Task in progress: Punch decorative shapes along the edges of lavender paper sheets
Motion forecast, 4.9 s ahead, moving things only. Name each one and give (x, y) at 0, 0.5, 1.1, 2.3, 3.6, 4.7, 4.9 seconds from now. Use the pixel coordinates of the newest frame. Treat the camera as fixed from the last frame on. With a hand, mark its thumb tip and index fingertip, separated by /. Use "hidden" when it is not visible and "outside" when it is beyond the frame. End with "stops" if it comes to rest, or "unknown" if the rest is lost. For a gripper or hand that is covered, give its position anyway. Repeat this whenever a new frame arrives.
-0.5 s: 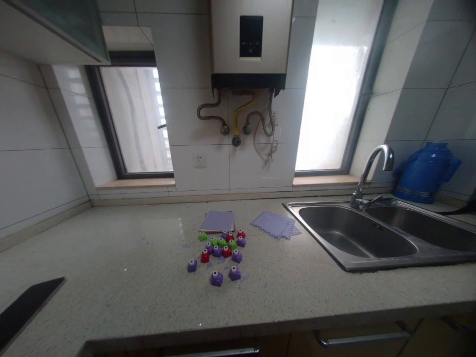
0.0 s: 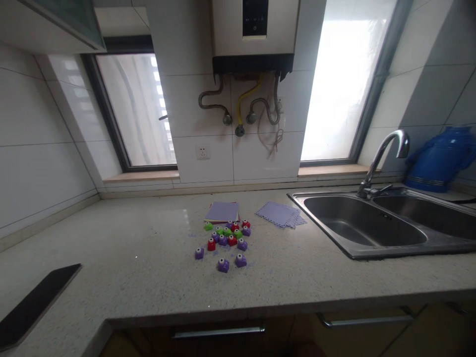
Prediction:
bunch of purple punches with one red: (213, 249) (213, 249) (213, 249) (218, 241) (191, 237) (182, 284) (178, 286)
pair of purple punches: (242, 253) (242, 253) (242, 253) hidden (250, 240) hidden hidden

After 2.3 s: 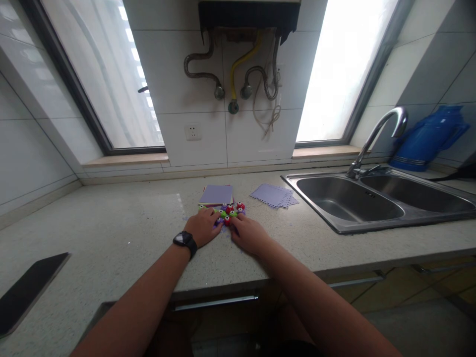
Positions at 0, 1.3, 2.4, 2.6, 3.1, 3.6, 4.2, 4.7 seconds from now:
bunch of purple punches with one red: (213, 222) (186, 220) (180, 264) (177, 266) (173, 264) stops
pair of purple punches: hidden (246, 219) hidden hidden (215, 261) stops
pair of green punches: (208, 211) (208, 211) (208, 211) (208, 211) (208, 211) (210, 212) (209, 204) (208, 199)
bunch of red, green and purple punches: (235, 210) (235, 210) (235, 210) (235, 210) (235, 210) (227, 214) stops
left hand: (222, 223)/(221, 218) (190, 211)/(190, 213) (189, 266)/(193, 260) (183, 269)/(189, 263) (183, 259)/(190, 245) (210, 216)/(211, 206) (219, 214)/(216, 211) (212, 200)/(210, 200)
right hand: (233, 230)/(231, 226) (242, 221)/(239, 219) (207, 266)/(205, 259) (199, 270)/(199, 252) (226, 222)/(228, 200) (221, 220)/(220, 208) (220, 217)/(223, 211) (223, 213)/(227, 207)

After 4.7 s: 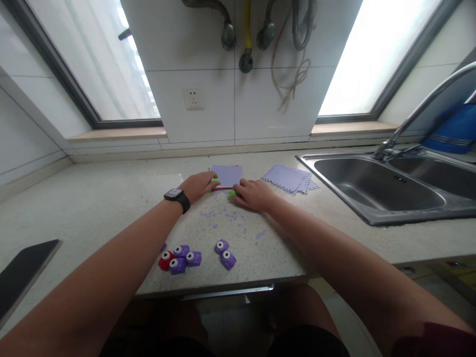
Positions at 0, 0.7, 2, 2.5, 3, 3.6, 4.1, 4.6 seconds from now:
pair of green punches: (215, 181) (148, 223) (131, 236) stops
bunch of red, green and purple punches: (236, 195) (237, 195) (246, 184) (263, 175) (203, 173) (157, 190) (148, 204) (143, 222)
left hand: (219, 183)/(217, 183) (161, 212)/(160, 216) (138, 198)/(157, 207) (135, 197)/(155, 207) (131, 194)/(151, 203) (126, 190)/(148, 199) (127, 192)/(140, 185) (140, 198)/(152, 197)
right hand: (233, 198)/(237, 192) (233, 199)/(238, 192) (241, 188)/(246, 181) (265, 150)/(264, 161) (202, 141)/(198, 159) (152, 166)/(159, 177) (140, 204)/(152, 198) (136, 211)/(133, 216)

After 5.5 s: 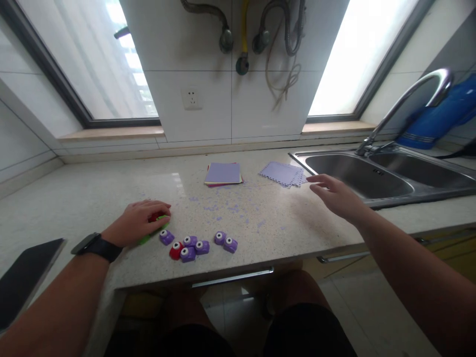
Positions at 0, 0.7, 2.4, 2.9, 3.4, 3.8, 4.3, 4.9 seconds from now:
plain lavender sheet: (223, 173) (223, 173) (360, 193) (335, 205) (296, 209) (263, 220) (249, 215) (247, 215)
left hand: (170, 219)/(169, 217) (221, 250)/(227, 228) (238, 264)/(243, 246) (238, 263)/(244, 247) (239, 265)/(243, 247) (238, 264)/(240, 248) (240, 267)/(245, 246) (241, 267)/(245, 246)
right hand: (310, 186)/(306, 182) (231, 173)/(242, 169) (385, 194)/(388, 191) (355, 203)/(357, 201) (312, 205)/(315, 203) (297, 219)/(303, 215) (281, 215)/(283, 213) (267, 211)/(269, 209)

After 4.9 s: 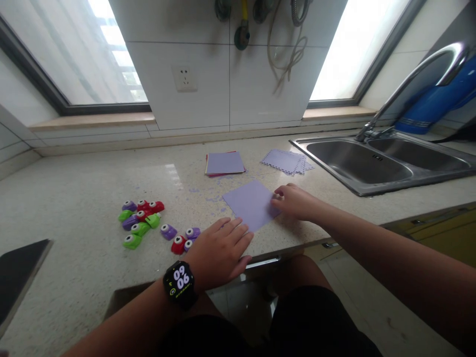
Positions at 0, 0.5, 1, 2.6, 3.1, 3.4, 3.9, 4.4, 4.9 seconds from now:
plain lavender sheet: (252, 204) (253, 204) (270, 213) (291, 169) (352, 195) (365, 210) (323, 208) (274, 193) (267, 171)
left hand: (252, 259)/(254, 236) (252, 259)/(254, 233) (251, 255)/(246, 226) (243, 245)/(233, 238) stops
right hand: (273, 200)/(274, 197) (274, 206)/(275, 203) (306, 228)/(298, 228) (316, 156)/(307, 165) (373, 193)/(374, 181) (384, 210)/(374, 201) (342, 214)/(332, 201) (286, 194)/(283, 190) (278, 174)/(275, 170)

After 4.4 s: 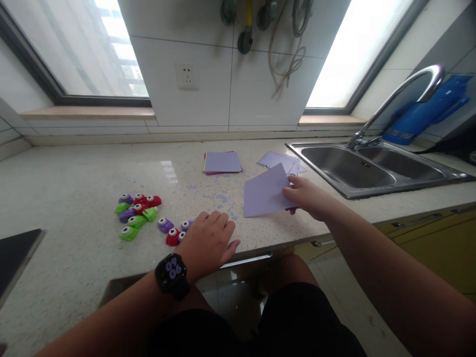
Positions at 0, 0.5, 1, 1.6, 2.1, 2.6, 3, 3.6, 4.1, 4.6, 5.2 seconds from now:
plain lavender sheet: (269, 192) (263, 171) (280, 164) (274, 160) (270, 168) (259, 177) (237, 177) (231, 180) (219, 181) (210, 186) (206, 160)
lavender paper scraps: (222, 197) (222, 197) (222, 197) (222, 197) (222, 197) (222, 197) (217, 197) (213, 201) (203, 187) (190, 184) (209, 195)
left hand: (237, 240)/(229, 234) (237, 240)/(229, 234) (237, 239)/(229, 234) (204, 176)/(208, 170) (214, 170)/(217, 167) (215, 176)/(218, 169) (171, 200)/(172, 195) (152, 200)/(154, 199) (155, 203)/(158, 202) (158, 203)/(161, 203) (159, 207)/(164, 206)
right hand: (280, 194)/(277, 189) (274, 174)/(270, 170) (294, 163)/(289, 163) (285, 158)/(284, 158) (282, 167)/(280, 167) (272, 175)/(270, 175) (249, 176)/(246, 174) (245, 184)/(238, 180) (233, 183)/(226, 180) (223, 187)/(217, 182) (220, 163)/(218, 157)

